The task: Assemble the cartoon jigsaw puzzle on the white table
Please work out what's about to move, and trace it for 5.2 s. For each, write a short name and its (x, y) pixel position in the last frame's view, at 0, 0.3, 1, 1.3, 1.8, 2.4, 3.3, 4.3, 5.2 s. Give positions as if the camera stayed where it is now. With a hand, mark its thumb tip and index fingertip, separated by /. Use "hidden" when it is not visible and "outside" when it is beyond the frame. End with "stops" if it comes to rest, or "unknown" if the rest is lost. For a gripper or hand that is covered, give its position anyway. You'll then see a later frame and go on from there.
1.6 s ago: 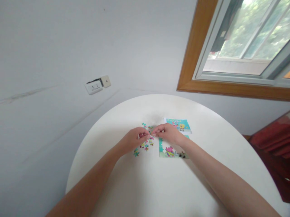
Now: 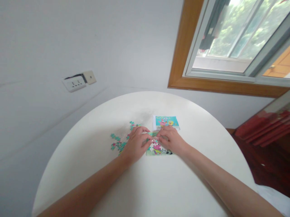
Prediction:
small pink and teal puzzle piece: (155, 139) (154, 139) (158, 143) stops
left hand: (151, 140)/(152, 141) (151, 140)/(152, 140) (153, 149)/(157, 149) (153, 149)/(157, 149) (154, 151)/(157, 149) (155, 150)/(158, 149) (154, 151)/(157, 145) (154, 152)/(155, 135) (156, 156)/(155, 133)
right hand: (157, 138)/(157, 140) (159, 138)/(158, 140) (161, 140)/(161, 141) (161, 140)/(161, 141) (161, 140)/(161, 142) (163, 145)/(161, 143) (163, 144)/(159, 143) (175, 139)/(170, 133) (178, 156)/(169, 132)

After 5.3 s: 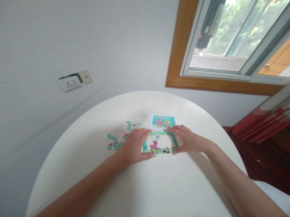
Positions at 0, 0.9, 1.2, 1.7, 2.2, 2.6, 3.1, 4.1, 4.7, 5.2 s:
left hand: (153, 155)/(152, 133) (152, 158)/(152, 132) (151, 158)/(151, 132) (150, 157)/(150, 132) (150, 157)/(151, 132) (145, 150)/(146, 129) (144, 158)/(147, 135) (146, 158)/(150, 137) (147, 157)/(150, 137) (138, 145)/(143, 139)
right hand: (175, 154)/(166, 131) (169, 155)/(162, 130) (169, 154)/(162, 129) (169, 153)/(161, 130) (169, 154)/(161, 131) (169, 148)/(163, 128) (159, 154)/(155, 147) (152, 157)/(150, 151) (154, 156)/(151, 151) (154, 157)/(150, 155)

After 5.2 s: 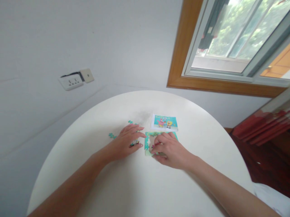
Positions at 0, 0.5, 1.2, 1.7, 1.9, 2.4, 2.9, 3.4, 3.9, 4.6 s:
left hand: (140, 145)/(145, 138) (142, 146)/(147, 138) (146, 145)/(150, 135) (145, 144)/(150, 135) (145, 144)/(150, 135) (145, 145)/(150, 135) (145, 144)/(149, 133) (150, 159)/(152, 133) (149, 156)/(151, 133) (145, 155)/(148, 132)
right hand: (155, 157)/(152, 155) (151, 158)/(150, 151) (152, 160)/(148, 155) (151, 161)/(147, 153) (151, 162)/(147, 154) (150, 161)/(146, 154) (165, 146)/(160, 146) (176, 138)/(171, 134) (183, 155)/(174, 133) (183, 153)/(173, 129)

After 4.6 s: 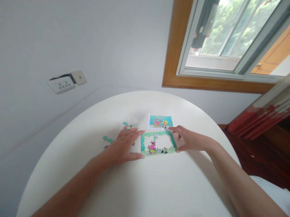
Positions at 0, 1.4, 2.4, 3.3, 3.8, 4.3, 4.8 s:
left hand: (141, 156)/(143, 133) (120, 140)/(122, 138) (116, 139)/(120, 137) (114, 140)/(118, 140) (114, 141)/(118, 141) (123, 142)/(123, 144) (122, 144)/(120, 149)
right hand: (179, 152)/(169, 129) (153, 133)/(146, 135) (129, 143)/(125, 141) (126, 145)/(123, 145) (127, 149)/(126, 147) (133, 137)/(127, 138) (140, 140)/(135, 138)

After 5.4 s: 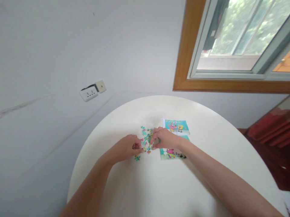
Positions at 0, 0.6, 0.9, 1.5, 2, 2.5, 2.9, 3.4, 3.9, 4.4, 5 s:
small pink puzzle piece: hidden hidden hidden hidden hidden hidden (141, 142) (140, 142) (148, 139) (165, 142) (167, 140)
left hand: (142, 150)/(138, 151) (142, 138)/(144, 137) (141, 137)/(144, 136) (142, 138)/(145, 136) (142, 138)/(144, 135) (138, 137)/(142, 135) (134, 142)/(136, 141) (139, 144)/(139, 142) (148, 141)/(147, 143) (165, 143)/(165, 144) (166, 141)/(167, 140)
right hand: (154, 150)/(151, 145) (159, 129)/(155, 130) (159, 134)/(157, 135) (155, 134)/(153, 132) (156, 139)/(154, 136) (155, 136)/(152, 137) (144, 141)/(142, 137) (145, 140)/(143, 140) (165, 132)/(161, 134) (177, 147)/(172, 147) (179, 145)/(174, 145)

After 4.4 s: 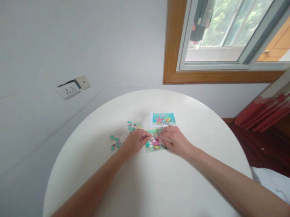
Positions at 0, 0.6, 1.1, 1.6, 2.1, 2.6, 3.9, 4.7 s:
left hand: (150, 137)/(152, 138) (151, 135)/(153, 133) (154, 136)/(155, 134) (153, 134)/(153, 132) (144, 142)/(149, 138) (144, 144)/(148, 136) (150, 152)/(149, 130) (149, 153)/(149, 131)
right hand: (162, 140)/(157, 140) (164, 138)/(159, 138) (162, 141)/(158, 142) (163, 142)/(158, 143) (162, 145)/(155, 141) (165, 142)/(156, 140) (180, 147)/(171, 125) (180, 148)/(170, 126)

